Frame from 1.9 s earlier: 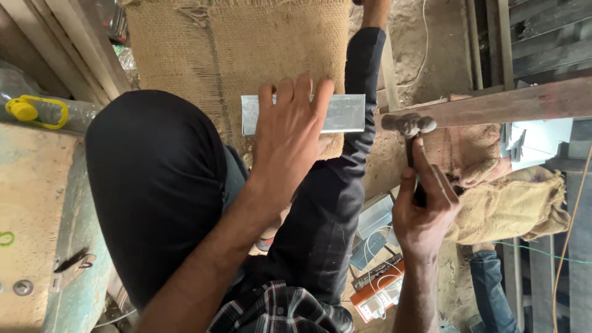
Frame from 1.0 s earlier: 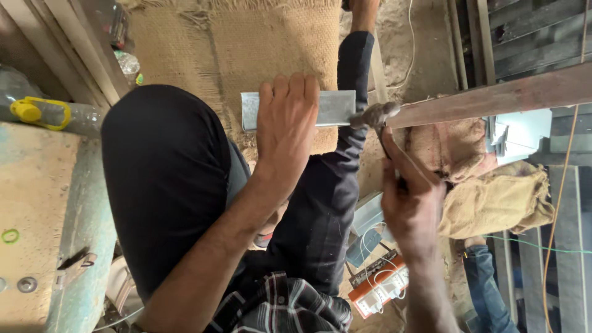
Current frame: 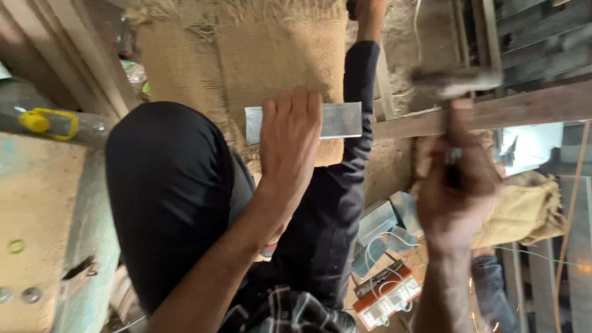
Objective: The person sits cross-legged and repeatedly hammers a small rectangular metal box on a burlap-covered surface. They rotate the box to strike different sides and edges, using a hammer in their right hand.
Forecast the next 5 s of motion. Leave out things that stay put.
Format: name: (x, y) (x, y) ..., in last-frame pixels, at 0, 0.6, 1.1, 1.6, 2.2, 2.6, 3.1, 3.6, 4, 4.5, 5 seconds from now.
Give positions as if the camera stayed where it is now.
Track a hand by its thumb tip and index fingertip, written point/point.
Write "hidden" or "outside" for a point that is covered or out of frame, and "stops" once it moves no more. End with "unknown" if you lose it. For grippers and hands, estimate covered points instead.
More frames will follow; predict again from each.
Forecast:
rectangular sheet-metal box: (303, 123) (303, 116) (302, 115) (303, 122) (334, 83) (323, 69) (318, 70) (316, 69) stops
ball-peen hammer: (455, 111) (411, 134) (566, 147) (410, 171) (435, 163) (518, 115) (530, 122) (542, 136) (464, 110) (417, 124) (453, 148)
left hand: (308, 111)/(309, 95) (302, 113)/(305, 96) (304, 109)/(306, 96) (330, 138)/(320, 103) (348, 130)/(300, 42) (351, 114)/(287, 45) (344, 111)/(282, 43) (340, 111)/(278, 46) (337, 107)/(274, 44) stops
right hand: (447, 139)/(466, 107) (412, 153)/(417, 127) (445, 179)/(435, 166) (409, 196)/(423, 169) (433, 194)/(451, 163) (502, 160)/(520, 136) (488, 169)/(490, 143) (509, 176)/(525, 140) (469, 147)/(473, 118) (424, 151)/(417, 136) (399, 147)/(382, 123)

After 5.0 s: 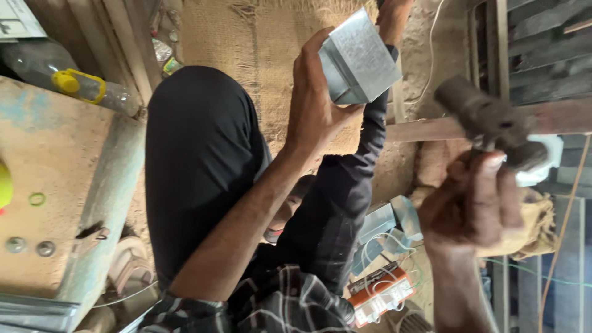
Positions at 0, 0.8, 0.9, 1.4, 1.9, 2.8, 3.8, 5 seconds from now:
rectangular sheet-metal box: (357, 59) (343, 128) (343, 118) (333, 111) (333, 110) (333, 109) (362, 54) (342, 54)
ball-peen hammer: (484, 143) (447, 145) (435, 141) (459, 117) (414, 104) (518, 88) (455, 140) (414, 102)
left hand: (369, 104)/(323, 34) (369, 130)/(340, 82) (368, 128)/(345, 96) (351, 122)/(321, 77) (348, 122)/(320, 79) (345, 123)/(315, 77) (372, 97)/(326, 16) (362, 98)/(307, 30)
right hand: (430, 141)/(420, 115) (442, 171)/(455, 145) (434, 168)/(444, 141) (457, 144)/(468, 117) (418, 136)/(421, 110) (466, 123)/(516, 91) (443, 174)/(468, 145) (450, 140)/(460, 108)

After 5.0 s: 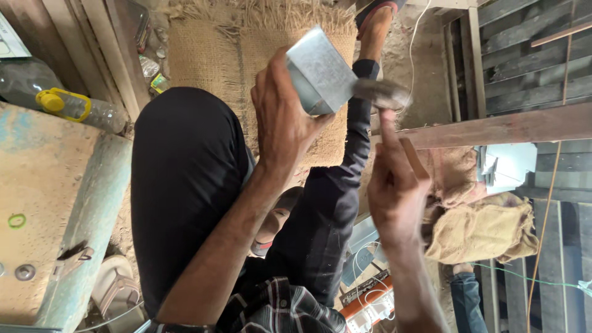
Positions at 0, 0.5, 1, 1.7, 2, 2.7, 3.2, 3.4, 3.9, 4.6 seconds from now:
rectangular sheet-metal box: (318, 72) (326, 70) (326, 63) (324, 73) (329, 68) (332, 118) (327, 136) (305, 134) (316, 135) (318, 135)
ball-peen hammer: (385, 117) (479, 130) (483, 125) (376, 136) (489, 133) (374, 174) (368, 168) (376, 161) (463, 102) (532, 140)
left hand: (339, 113)/(283, 50) (343, 111)/(288, 49) (341, 108)/(287, 48) (349, 108)/(286, 47) (343, 109)/(290, 50) (346, 107)/(284, 58) (339, 117)/(295, 88) (322, 104)/(289, 74) (340, 135)/(284, 77) (339, 138)/(282, 77)
right hand: (420, 151)/(426, 123) (443, 158)/(469, 134) (447, 165)/(464, 135) (392, 157)/(386, 131) (453, 151)/(475, 138) (368, 195)/(379, 173) (365, 189)/(375, 167) (374, 183)/(384, 160) (454, 127)/(466, 96) (439, 142)/(445, 116)

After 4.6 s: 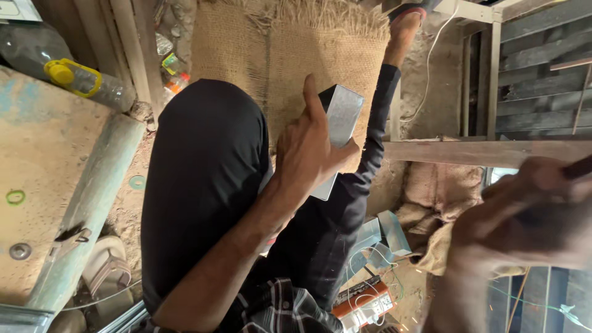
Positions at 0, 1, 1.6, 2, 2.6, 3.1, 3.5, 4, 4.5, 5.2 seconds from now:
rectangular sheet-metal box: (332, 139) (351, 132) (342, 75) (346, 79) (347, 73) (350, 76) (347, 83) (353, 88) (371, 104) (345, 135)
ball-peen hammer: (569, 173) (426, 175) (551, 163) (411, 128) (436, 125) (502, 157) (398, 177) (436, 192) (431, 190) (428, 181)
left hand: (354, 145)/(301, 75) (367, 152)/(332, 82) (353, 121)/(309, 45) (354, 122)/(314, 46) (350, 122)/(316, 50) (353, 123)/(320, 48) (356, 128)/(324, 53) (354, 112)/(374, 91) (371, 148)/(345, 74) (362, 117)/(333, 102)
right hand: (464, 162)/(477, 137) (424, 202)/(437, 173) (532, 193)/(560, 168) (421, 153)/(417, 125) (441, 164)/(442, 141) (462, 176)/(474, 160) (400, 208)/(408, 182) (425, 219)/(449, 193) (423, 214)/(445, 189) (419, 209)/(439, 186)

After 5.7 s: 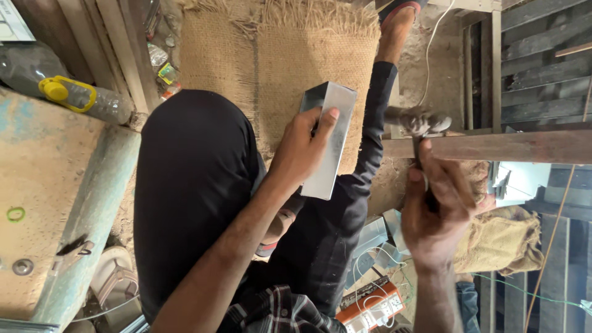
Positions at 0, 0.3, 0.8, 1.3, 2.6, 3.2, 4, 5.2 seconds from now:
rectangular sheet-metal box: (324, 141) (323, 139) (330, 134) (328, 139) (329, 82) (325, 87) (338, 80) (314, 46)
ball-peen hammer: (419, 143) (480, 114) (415, 97) (375, 98) (418, 161) (397, 144) (373, 180) (344, 158)
left hand: (334, 111)/(330, 129) (351, 128)/(318, 111) (351, 136)/(306, 104) (351, 140)/(305, 109) (356, 127)/(301, 59) (348, 124)/(295, 58) (357, 120)/(302, 47) (308, 102)/(354, 26)
right hand: (415, 170)/(425, 150) (471, 148)/(484, 131) (413, 122)/(402, 95) (386, 120)/(381, 91) (416, 190)/(428, 169) (397, 161)/(401, 133) (368, 203)/(379, 177) (346, 179)/(352, 157)

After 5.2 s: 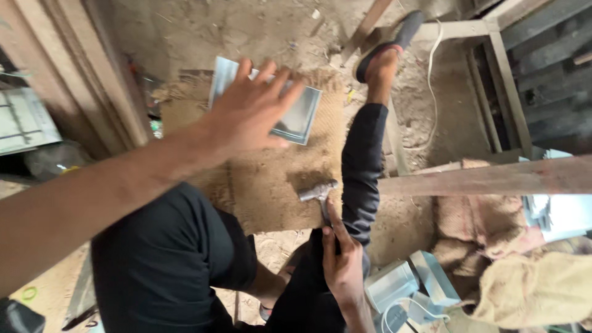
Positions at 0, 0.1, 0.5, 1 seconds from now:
rectangular sheet-metal box: (265, 102) (257, 105) (256, 130) (254, 163)
left hand: (275, 153)/(299, 76) (267, 151)/(292, 77) (274, 169)/(290, 118) (272, 194)/(287, 144)

